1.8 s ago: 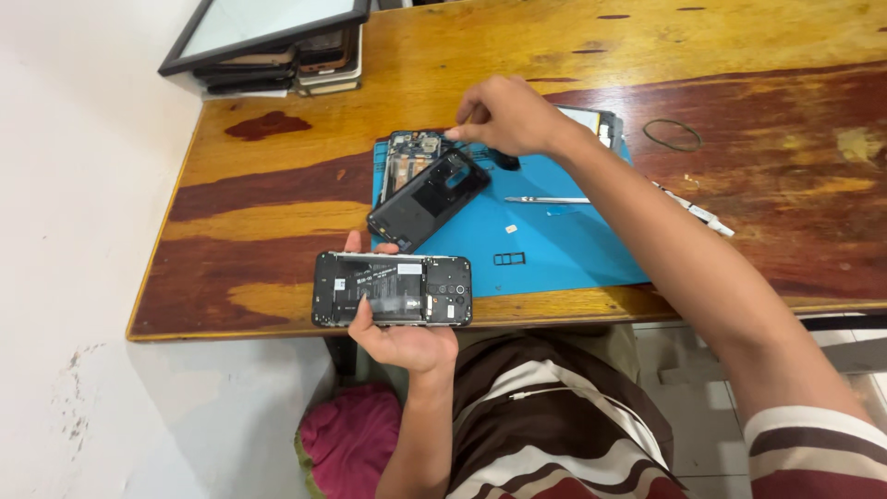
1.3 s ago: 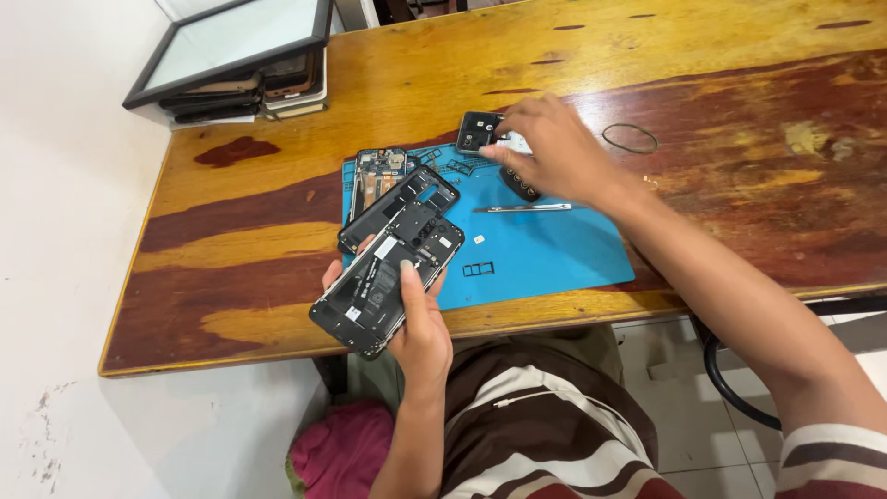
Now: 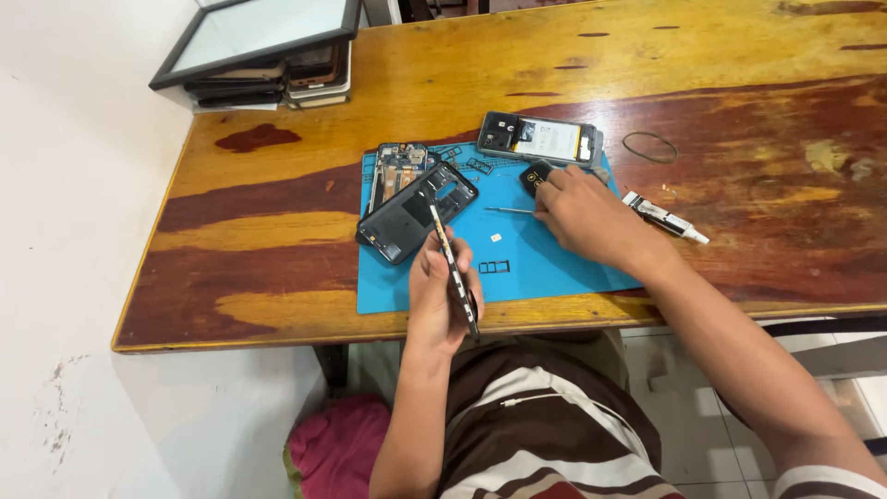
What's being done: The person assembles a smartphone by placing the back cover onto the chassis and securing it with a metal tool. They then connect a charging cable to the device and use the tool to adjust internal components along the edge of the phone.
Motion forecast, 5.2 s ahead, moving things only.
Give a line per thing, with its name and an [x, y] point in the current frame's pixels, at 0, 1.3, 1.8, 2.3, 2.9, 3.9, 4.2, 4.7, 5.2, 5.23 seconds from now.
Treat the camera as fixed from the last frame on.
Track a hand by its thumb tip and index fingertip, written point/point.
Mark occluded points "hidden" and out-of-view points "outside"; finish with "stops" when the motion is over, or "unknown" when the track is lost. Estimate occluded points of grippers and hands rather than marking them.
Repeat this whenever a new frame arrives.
black smartphone without back cover: [453, 266] [482, 285] [454, 287] [453, 289] [454, 288] stops
thin metal pry tool: [527, 211] [618, 249] [594, 279] [596, 281] [596, 281] [602, 281] [601, 281] [600, 277] stops
left hand: [429, 260]/[453, 241] [458, 268]/[466, 265] [454, 286]/[456, 277] [456, 290]/[458, 280] [455, 287]/[459, 279] [463, 285]/[465, 275] [463, 284]/[465, 274] [464, 282]/[464, 270] stops
right hand: [540, 216]/[544, 205] [551, 263]/[554, 256] [498, 284]/[498, 272] [498, 285]/[498, 273] [497, 284]/[497, 272] [502, 283]/[503, 270] stops

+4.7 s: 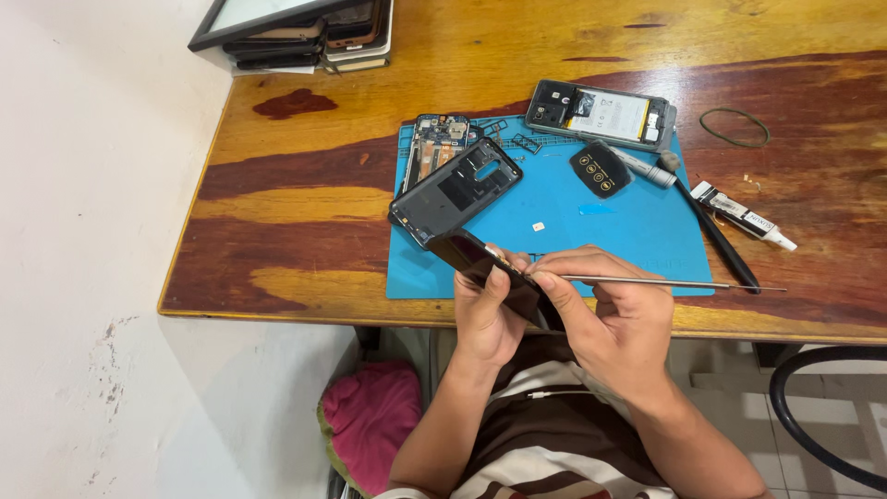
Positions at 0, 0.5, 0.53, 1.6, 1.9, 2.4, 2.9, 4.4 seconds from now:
black smartphone without back cover: [493, 277] [494, 276] [494, 276] [502, 275] [504, 275] [505, 249] [507, 250] [468, 291]
thin metal pry tool: [656, 283] [654, 279] [654, 279] [658, 255] [655, 253] [628, 202] [605, 219] [596, 220]
left hand: [500, 276]/[500, 262] [502, 273]/[498, 258] [502, 273]/[499, 258] [505, 267]/[508, 258] [504, 266]/[507, 256] [451, 235]/[484, 213] [446, 236]/[480, 206] [411, 257]/[483, 227]
right hand: [541, 280]/[542, 267] [544, 277]/[542, 266] [543, 277]/[541, 266] [543, 270]/[546, 260] [545, 269]/[545, 262] [615, 221]/[641, 245] [598, 240]/[632, 255] [606, 238]/[628, 250]

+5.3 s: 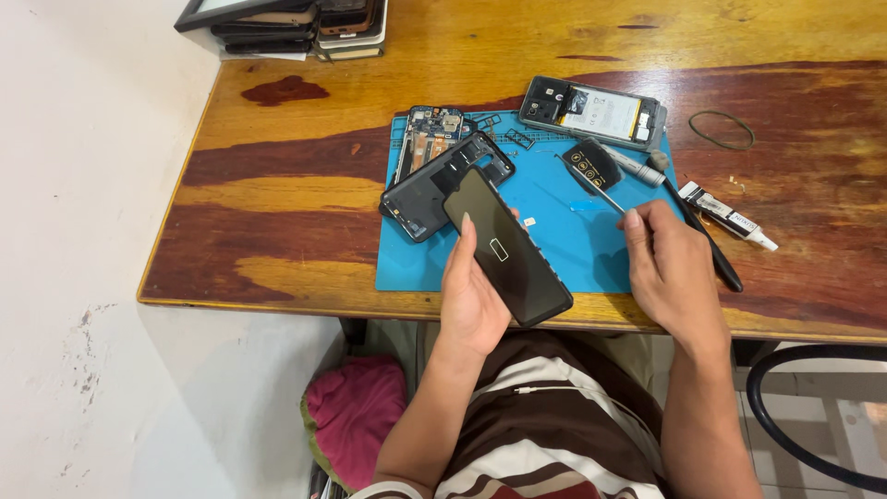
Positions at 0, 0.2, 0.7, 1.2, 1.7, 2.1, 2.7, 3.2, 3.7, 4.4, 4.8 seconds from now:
black smartphone without back cover: [507, 247] [505, 248] [484, 251] [488, 249] [459, 256] [461, 259] [460, 259] [465, 260] [472, 257] [467, 277] [471, 281]
thin metal pry tool: [613, 204] [599, 214] [576, 233] stops
white charging cable: [565, 388] [565, 388] [565, 388] [565, 388] [515, 382] [540, 383] [568, 339] [561, 334] [567, 331] [630, 403] [628, 405]
left hand: [463, 221]/[499, 209] [459, 221]/[495, 209] [440, 225]/[471, 211] [446, 226]/[469, 202] [421, 224]/[447, 216] [423, 226]/[447, 224] [423, 230]/[446, 231] [428, 233]/[452, 231] [443, 230]/[462, 229] [411, 253]/[452, 246] [414, 255]/[455, 252]
right hand: [628, 215]/[628, 224] [612, 224]/[624, 219] [593, 238]/[602, 232] [526, 381]/[523, 362] [528, 396]/[521, 378] [554, 389]/[550, 370] [547, 332]/[546, 314] [546, 328]/[549, 314] [550, 324]/[550, 311] [587, 247]/[599, 227] [601, 246]/[608, 236]

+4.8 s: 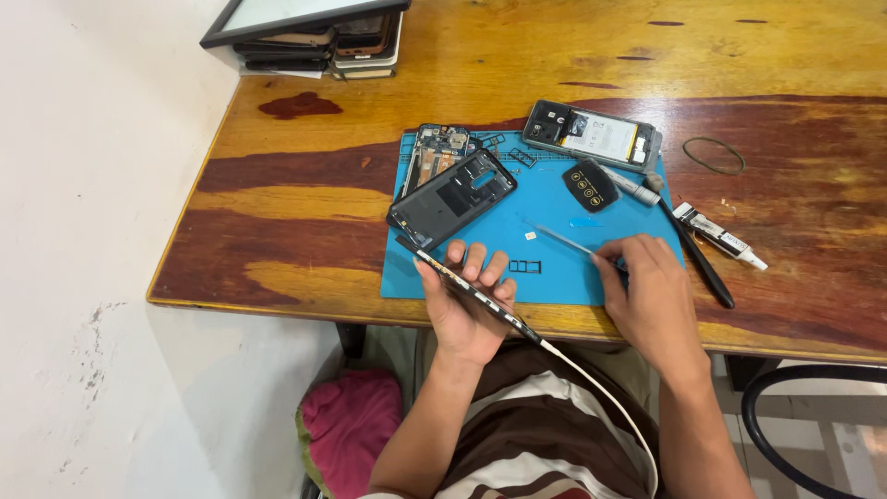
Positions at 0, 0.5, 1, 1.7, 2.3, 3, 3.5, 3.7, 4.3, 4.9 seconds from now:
black smartphone without back cover: [471, 291] [483, 265] [480, 268] [482, 268] [484, 267] [485, 268] [486, 267] [477, 283] [475, 288] [482, 274]
thin metal pry tool: [579, 248] [681, 216] [654, 246] [645, 254] [660, 249] stops
white charging cable: [619, 406] [629, 393] [631, 396] [632, 394] [631, 391] [632, 392] [632, 392] [626, 400] [625, 406] [628, 396]
left hand: [417, 264]/[457, 262] [431, 238]/[463, 229] [427, 244]/[460, 235] [429, 243]/[460, 233] [431, 244]/[459, 230] [431, 245]/[464, 236] [432, 246]/[464, 237] [427, 252]/[461, 243] [421, 259]/[461, 254] [425, 244]/[464, 245]
right hand: [598, 262]/[605, 252] [644, 238]/[644, 241] [609, 253]/[614, 250] [604, 260]/[606, 252] [618, 254]/[617, 250] [618, 256]/[613, 248] [606, 260]/[610, 252] stops

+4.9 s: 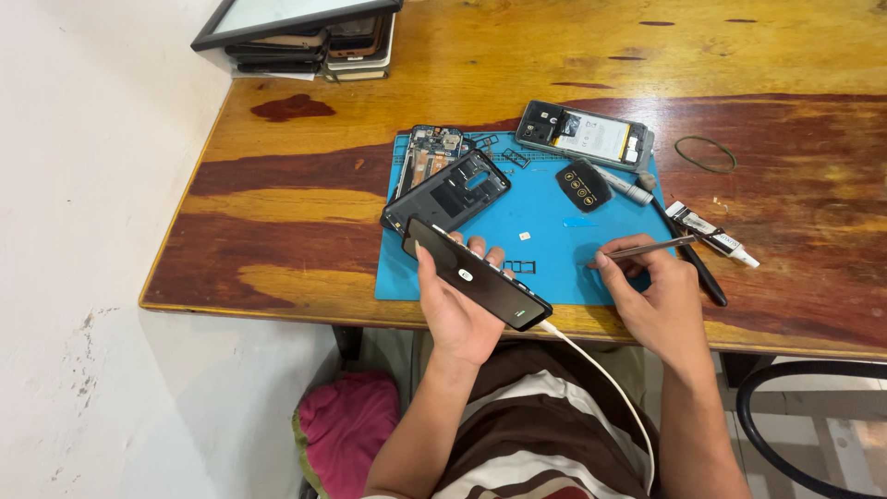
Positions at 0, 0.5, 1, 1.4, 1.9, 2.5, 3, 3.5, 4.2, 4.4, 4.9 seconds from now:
left hand: [420, 245]/[458, 246] [400, 251]/[458, 237] [403, 249]/[461, 240] [404, 249]/[461, 239] [408, 249]/[459, 239] [413, 245]/[462, 238] [415, 245]/[462, 237] [416, 246]/[462, 237] [433, 244]/[468, 235] [436, 249]/[469, 244] [444, 251]/[473, 260]

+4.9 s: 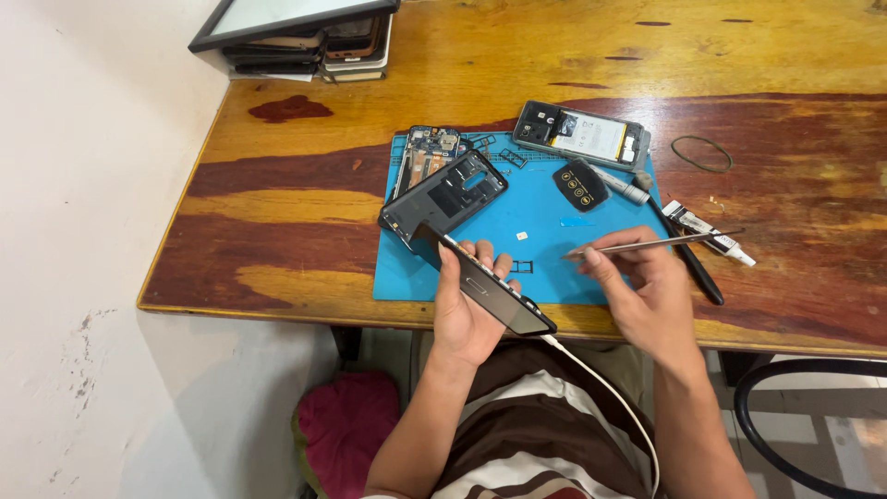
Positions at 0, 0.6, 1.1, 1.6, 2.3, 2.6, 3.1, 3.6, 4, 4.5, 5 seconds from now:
thin metal pry tool: [654, 244] [593, 246] stops
left hand: [442, 251]/[471, 260] [445, 242]/[480, 258] [446, 244]/[483, 258] [451, 248]/[483, 258] [457, 247]/[485, 255] [460, 245]/[488, 253] stops
right hand: [590, 256]/[593, 248] [529, 257]/[534, 249] stops

